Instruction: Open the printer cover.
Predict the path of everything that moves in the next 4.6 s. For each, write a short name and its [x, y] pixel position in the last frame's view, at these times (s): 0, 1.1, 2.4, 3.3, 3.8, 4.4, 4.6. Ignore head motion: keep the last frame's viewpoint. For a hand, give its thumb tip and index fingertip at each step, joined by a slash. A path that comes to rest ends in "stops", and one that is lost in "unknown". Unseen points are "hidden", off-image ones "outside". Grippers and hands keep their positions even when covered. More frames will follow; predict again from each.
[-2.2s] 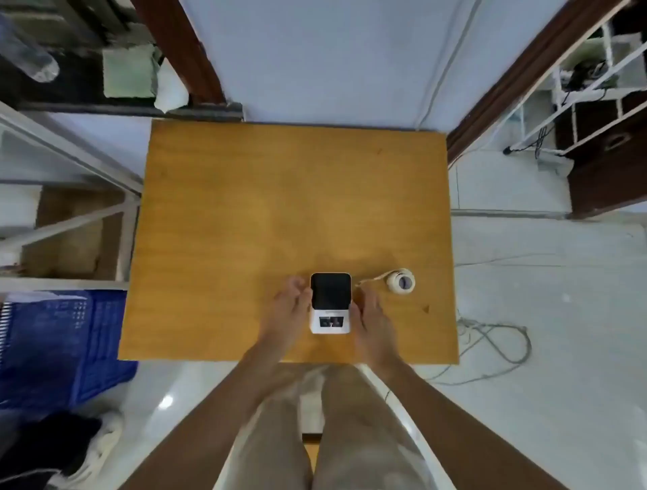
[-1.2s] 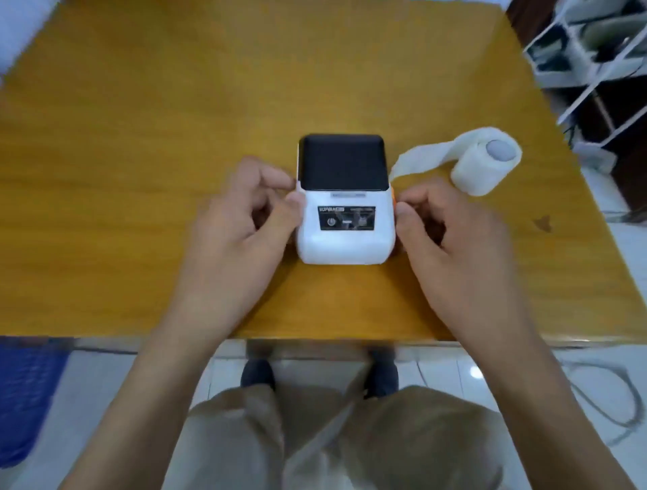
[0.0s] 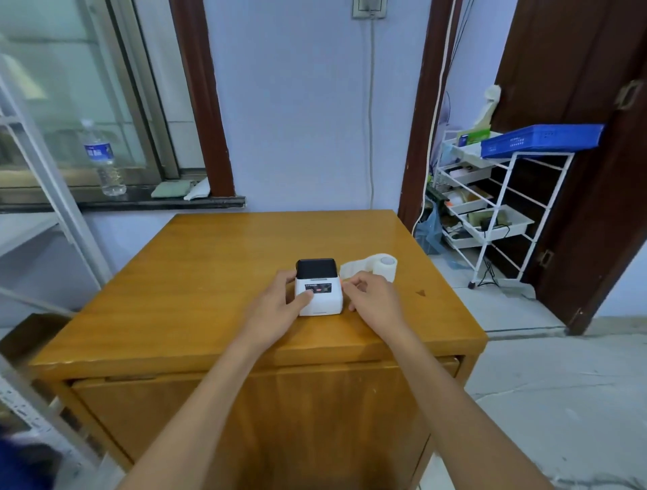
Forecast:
small white printer with black cover: [318, 286] [321, 287] [321, 285] [320, 283] [323, 281] [323, 274] [323, 273]
right hand: [346, 282]/[344, 289] [351, 282]/[334, 253] [344, 285]/[323, 252] [343, 267]/[342, 260] [340, 255]/[346, 276] [334, 228]/[340, 286] [334, 228]/[343, 286]

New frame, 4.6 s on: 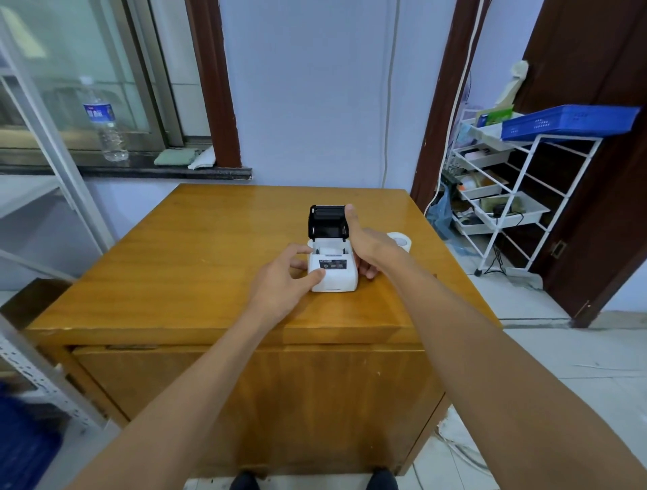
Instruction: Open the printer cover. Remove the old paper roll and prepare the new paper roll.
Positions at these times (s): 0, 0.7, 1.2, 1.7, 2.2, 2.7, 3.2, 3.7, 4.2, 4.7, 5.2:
small white printer with black cover: [332, 252] [330, 256] [325, 263] [321, 261] [326, 260] [338, 260] [339, 260] [339, 257] [328, 243] stops
large white paper roll with loose end: [399, 242] [399, 242] [399, 242] [399, 242] [399, 242] [399, 242] [401, 252] [396, 247] [394, 211] [322, 268] [322, 266]
small thin white paper roll: hidden hidden hidden [323, 245] [367, 238] [378, 266] stops
left hand: [323, 268]/[313, 251] [320, 267]/[320, 246] [329, 266]/[319, 245] [329, 267]/[319, 246] [328, 268]/[320, 246] [326, 268]/[320, 248] [326, 270]/[320, 248] [327, 270]/[320, 248] [300, 247]/[285, 228] [325, 252]/[321, 273] [326, 259]/[320, 265]
right hand: [346, 204]/[352, 266] [339, 228]/[351, 255] [323, 248]/[327, 246] [326, 246]/[332, 242] [368, 240]/[371, 236] [375, 268]/[379, 257] [402, 251]/[399, 243] [392, 255]/[394, 240] [385, 223]/[388, 220] [336, 280]/[334, 277] [330, 283]/[336, 258]

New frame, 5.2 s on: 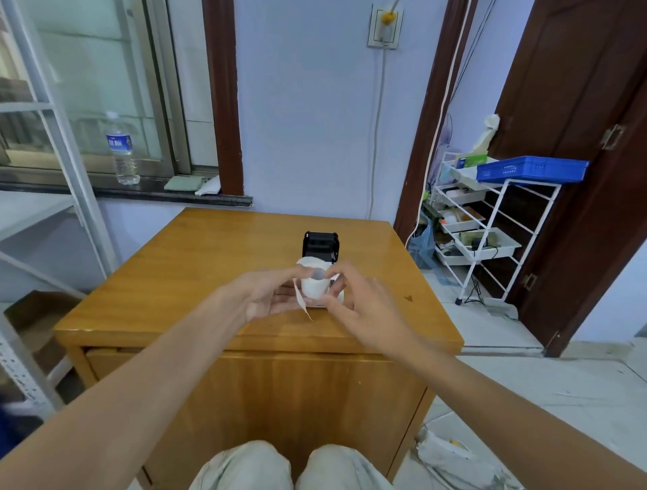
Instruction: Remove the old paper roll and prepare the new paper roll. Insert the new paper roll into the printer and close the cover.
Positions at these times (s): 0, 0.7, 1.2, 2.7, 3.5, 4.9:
large white paper roll with loose end: [315, 280] [291, 269] [312, 296] [328, 288] [329, 286] [328, 256]
left hand: [318, 276]/[313, 282] [294, 262]/[285, 275] [312, 291]/[305, 301] [347, 309]/[340, 273] [326, 288]/[330, 273] [317, 261]/[303, 271]
right hand: [321, 295]/[326, 276] [341, 305]/[354, 317] [392, 265]/[397, 275] [335, 281]/[334, 278] [311, 300]/[329, 268] [329, 253]/[326, 243]

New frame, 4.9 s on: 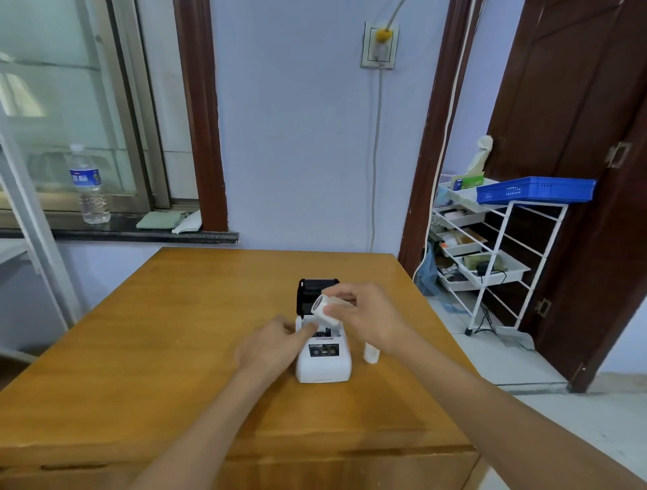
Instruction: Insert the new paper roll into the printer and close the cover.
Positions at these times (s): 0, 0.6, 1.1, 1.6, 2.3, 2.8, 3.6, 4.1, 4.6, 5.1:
small white printer with black cover: [322, 336] [318, 337] [319, 336] [318, 334] [321, 337] [321, 340] [327, 353] [327, 354] [324, 349] [322, 347]
large white paper roll with loose end: [329, 310] [321, 328] [321, 327] [318, 328] [320, 332] [320, 334] hidden hidden hidden hidden
left hand: [315, 320]/[298, 330] [298, 320]/[298, 329] [293, 321]/[297, 324] [286, 321]/[291, 328] [312, 341]/[294, 317] [311, 342]/[290, 314] [315, 342]/[289, 313] [314, 340]/[295, 318] stops
right hand: [330, 308]/[326, 295] [316, 331]/[311, 323] [325, 327]/[321, 325] [320, 341]/[315, 332] [348, 379]/[326, 363] [351, 289]/[342, 267] [336, 321]/[329, 312] [326, 324]/[332, 322] [326, 333]/[325, 313] [327, 331]/[326, 316]

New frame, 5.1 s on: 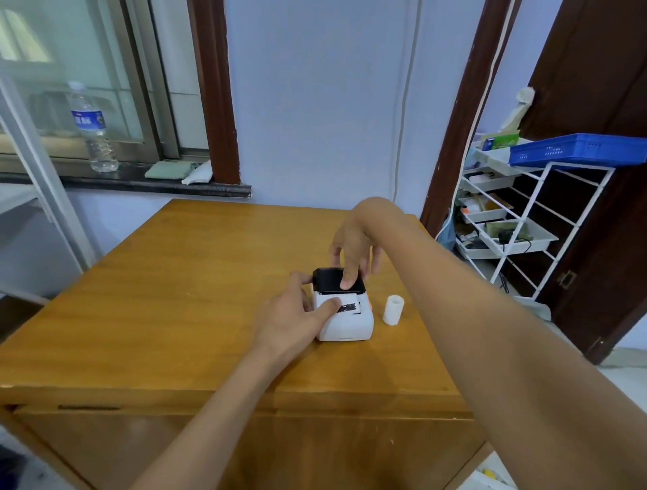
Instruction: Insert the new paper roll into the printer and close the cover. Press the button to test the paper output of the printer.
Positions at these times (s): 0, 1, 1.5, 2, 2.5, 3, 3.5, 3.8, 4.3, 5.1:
left hand: [333, 295]/[312, 278] [354, 315]/[314, 279] [330, 295]/[311, 279] stops
right hand: [345, 289]/[344, 273] [354, 264]/[354, 247] [362, 307]/[362, 294] [354, 303]/[364, 301] stops

